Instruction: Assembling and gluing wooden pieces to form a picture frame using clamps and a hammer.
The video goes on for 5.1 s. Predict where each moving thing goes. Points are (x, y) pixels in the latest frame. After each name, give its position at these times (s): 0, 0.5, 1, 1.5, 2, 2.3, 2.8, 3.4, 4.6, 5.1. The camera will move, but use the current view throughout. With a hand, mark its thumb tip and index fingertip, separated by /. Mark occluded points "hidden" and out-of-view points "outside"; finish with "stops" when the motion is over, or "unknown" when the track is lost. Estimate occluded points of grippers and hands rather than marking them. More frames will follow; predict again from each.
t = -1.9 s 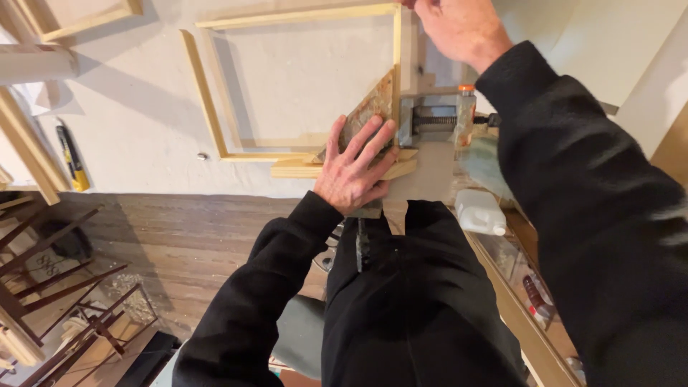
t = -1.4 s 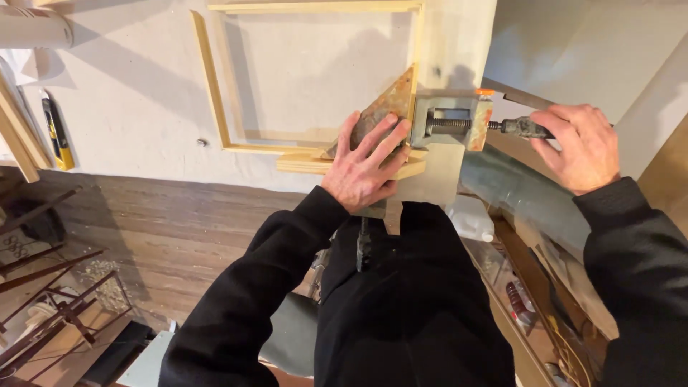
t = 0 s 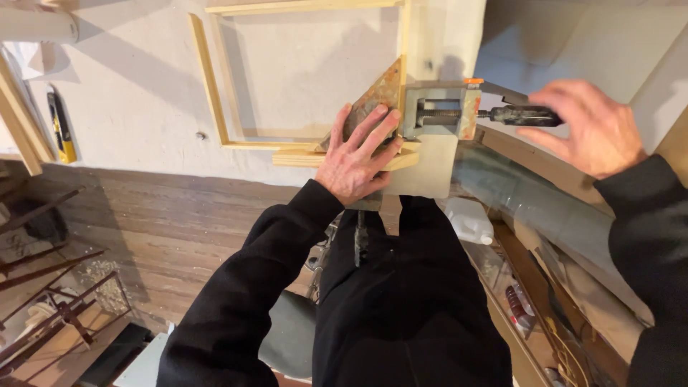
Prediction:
black clamp screw handle: (523, 115) (523, 115) (505, 121) (497, 118) (516, 104) (516, 104) (516, 104) hidden hidden hidden
black clamp screw handle: (361, 245) (361, 245) (361, 245) (361, 245) (361, 245) (365, 240) (360, 249) hidden (357, 270) (357, 270)
wooden spacer strip: (312, 159) (312, 159) (312, 159) (312, 159) (312, 159) (312, 159) (312, 159) (335, 153) (311, 156) (309, 156)
light wooden picture frame: (307, 76) (308, 81) (304, 86) (306, 85) (294, 75) (301, 74) (299, 74) (295, 64) (298, 73) (296, 73)
left hand: (383, 173)/(397, 145) (384, 173)/(397, 143) (382, 175)/(394, 149) (383, 179)/(394, 149) (378, 165)/(395, 130) (385, 162)/(397, 125) (382, 162)/(397, 130) (286, 138)/(295, 126) (274, 146)/(293, 135) (274, 147)/(292, 136)
right hand: (531, 125)/(537, 109) (532, 131)/(529, 102) (493, 126)/(512, 109) (493, 130)/(511, 131) (387, 226)/(363, 229) (374, 234)/(361, 245) (346, 230)/(383, 231) (324, 178)/(383, 160) (324, 188)/(359, 171) (322, 189)/(359, 172)

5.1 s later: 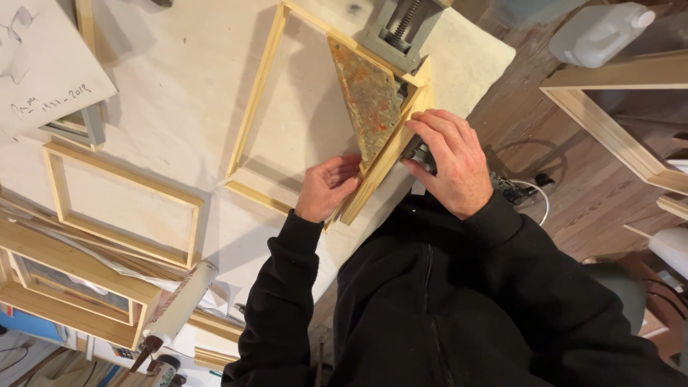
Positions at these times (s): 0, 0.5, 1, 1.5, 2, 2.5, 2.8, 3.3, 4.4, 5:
light wooden picture frame: (314, 123) (318, 122) (318, 132) (325, 130) (323, 134) (316, 134) (320, 131) (319, 130) (309, 134) (311, 135)
right hand: (410, 164)/(411, 121) (411, 164)/(416, 122) (435, 113)/(448, 82) (440, 116)/(453, 90) (454, 111)/(465, 92) (501, 82)/(488, 98) (466, 91)/(466, 103) (432, 95)/(459, 91) (492, 197)/(506, 175) (496, 168)/(474, 185)

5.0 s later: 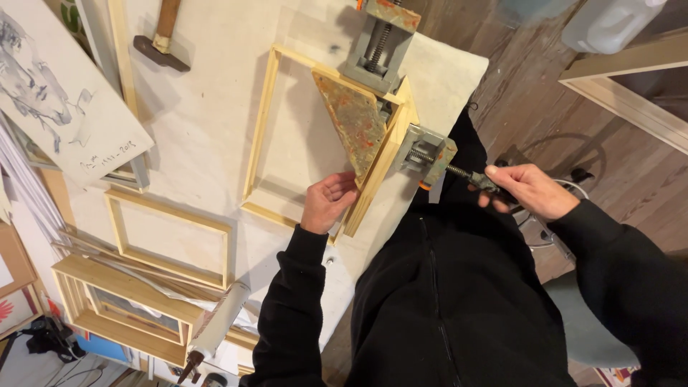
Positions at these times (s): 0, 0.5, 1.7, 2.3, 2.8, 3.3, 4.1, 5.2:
black clamp screw handle: (495, 189) (491, 176) (500, 169) (497, 169) (506, 173) (481, 180) (477, 178) (487, 188)
light wooden picture frame: (314, 148) (321, 147) (328, 152) stops
left hand: (354, 193)/(354, 173) (384, 145)/(382, 121) (417, 134)/(396, 99) (406, 108)/(402, 76) (407, 116)/(405, 103) (406, 130)/(369, 90) (395, 157)/(352, 133) (488, 187)/(487, 180)
right hand: (492, 167)/(475, 187) (484, 168)/(481, 174) (483, 169)/(481, 165) (486, 174)/(483, 164) (496, 177)/(492, 167) (468, 181)/(490, 174) (464, 194)/(479, 175) (434, 115)/(412, 90)

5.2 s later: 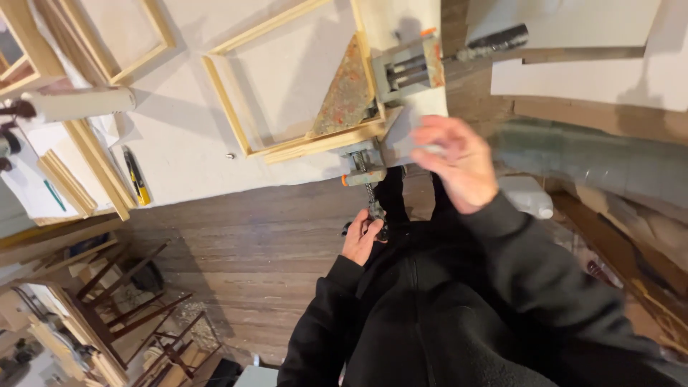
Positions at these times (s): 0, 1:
black clamp screw handle: (499, 42) (507, 57)
black clamp screw handle: (377, 220) (402, 198)
left hand: (380, 221)/(382, 216) (410, 195)/(405, 198)
right hand: (424, 155)/(430, 123) (496, 71)/(523, 56)

